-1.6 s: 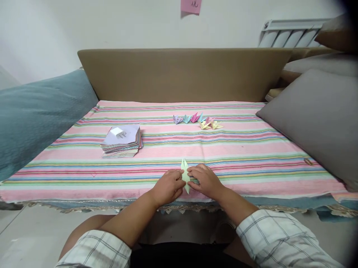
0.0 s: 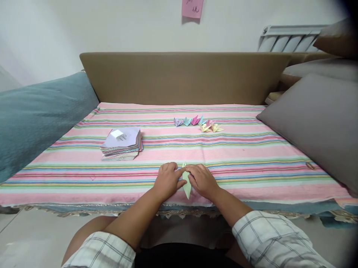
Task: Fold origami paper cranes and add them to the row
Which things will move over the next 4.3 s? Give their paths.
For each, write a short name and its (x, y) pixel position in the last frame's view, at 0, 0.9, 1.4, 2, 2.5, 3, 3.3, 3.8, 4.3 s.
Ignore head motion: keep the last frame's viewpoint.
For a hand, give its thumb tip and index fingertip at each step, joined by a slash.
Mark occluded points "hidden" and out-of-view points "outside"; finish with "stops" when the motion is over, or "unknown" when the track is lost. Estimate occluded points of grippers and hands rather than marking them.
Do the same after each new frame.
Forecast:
left hand: (185, 182)/(186, 169) (184, 182)/(185, 168) (185, 182)/(186, 172) (185, 182)/(186, 170) (184, 182)/(183, 168) (185, 182)/(184, 176) (186, 197)/(185, 176) (186, 186)/(185, 177) (184, 177)/(182, 178)
right hand: (190, 175)/(185, 170) (187, 173)/(184, 165) (187, 172)/(185, 165) (187, 172)/(183, 165) (187, 172)/(184, 163) (191, 179)/(186, 177) (192, 183)/(187, 179) (191, 181)/(188, 179) (190, 177)/(189, 178)

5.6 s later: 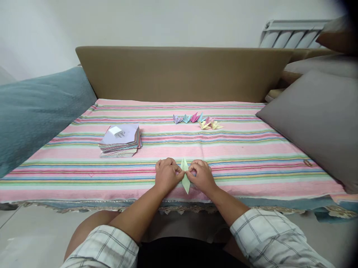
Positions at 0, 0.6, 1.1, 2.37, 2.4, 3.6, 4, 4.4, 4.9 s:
light green origami paper: (186, 176) (185, 176) (185, 177) (183, 171) (183, 171) (188, 172) (191, 168) (189, 158) (186, 157)
left hand: (183, 172)/(180, 174) (183, 172)/(182, 170) (182, 173)/(182, 164) (185, 166)/(184, 170) (185, 167)/(185, 171) (189, 164)/(184, 160) (189, 171)/(189, 168) (190, 168)/(187, 169) (187, 165)/(184, 169)
right hand: (188, 172)/(190, 173) (187, 171)/(186, 171) (188, 171)/(185, 165) (192, 161)/(190, 155) (192, 160)/(189, 156) (191, 171)/(186, 169) (193, 169)/(190, 166) (192, 169)/(191, 170) (190, 165)/(189, 169)

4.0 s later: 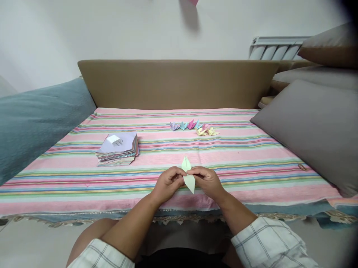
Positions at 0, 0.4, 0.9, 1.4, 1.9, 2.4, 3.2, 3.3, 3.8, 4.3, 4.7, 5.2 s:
light green origami paper: (188, 175) (186, 166) (183, 164) (183, 165) (181, 170) (182, 175) (187, 178) (186, 175) (186, 176) (184, 174) (180, 170) (179, 170)
left hand: (186, 179)/(186, 176) (186, 175)/(184, 176) (184, 172)/(181, 177) (184, 173)/(180, 174) (185, 171)/(182, 174) (187, 174)/(181, 182) (193, 184)/(184, 190) (193, 184)/(184, 190) (194, 183)/(187, 189) (191, 181)/(188, 180) (181, 169)/(177, 174) (181, 174)/(184, 175)

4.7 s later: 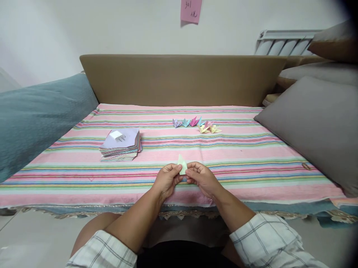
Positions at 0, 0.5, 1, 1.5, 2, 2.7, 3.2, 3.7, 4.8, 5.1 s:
left hand: (184, 165)/(179, 170) (184, 170)/(186, 171) (185, 172)/(184, 172) (185, 168)/(181, 169) (185, 167)/(180, 173) (186, 170)/(188, 170) (188, 171)/(185, 172) (186, 170)/(184, 171) (187, 172)/(186, 171) (186, 172)/(187, 167)

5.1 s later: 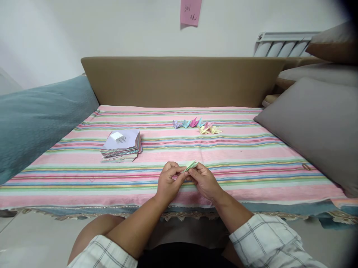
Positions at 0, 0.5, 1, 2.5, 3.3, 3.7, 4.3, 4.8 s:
light green origami paper: (190, 167) (190, 166) (188, 166) (187, 169) (186, 171) (186, 174) (187, 178) (188, 182)
left hand: (186, 173)/(188, 167) (187, 172)/(187, 168) (188, 171)/(186, 166) (191, 175)/(187, 177) (191, 179)/(186, 179) (190, 179)/(188, 179) (191, 183)/(188, 184) (192, 188)/(187, 188)
right hand: (189, 169)/(188, 169) (190, 169)/(188, 170) (189, 169)/(188, 169) (187, 173)/(187, 171) (187, 173)/(187, 174) (189, 172)/(186, 173) (191, 173)/(188, 167) (191, 179)/(191, 176)

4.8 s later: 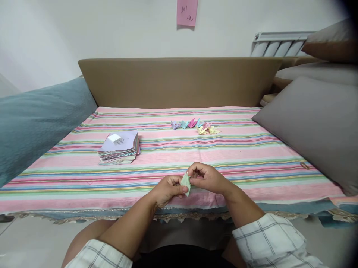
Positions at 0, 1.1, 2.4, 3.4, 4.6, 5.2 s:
light green origami paper: (186, 184) (182, 180) (179, 177) stops
left hand: (189, 190)/(185, 190) (187, 179)/(186, 182) (184, 174)/(182, 177) (182, 173)/(183, 173) (185, 176)/(184, 180) (181, 173)/(180, 173)
right hand: (189, 181)/(189, 177) (188, 176)/(187, 175) (187, 176)/(186, 176) (183, 177)/(182, 172) (184, 172)/(186, 176) (181, 176)/(183, 179)

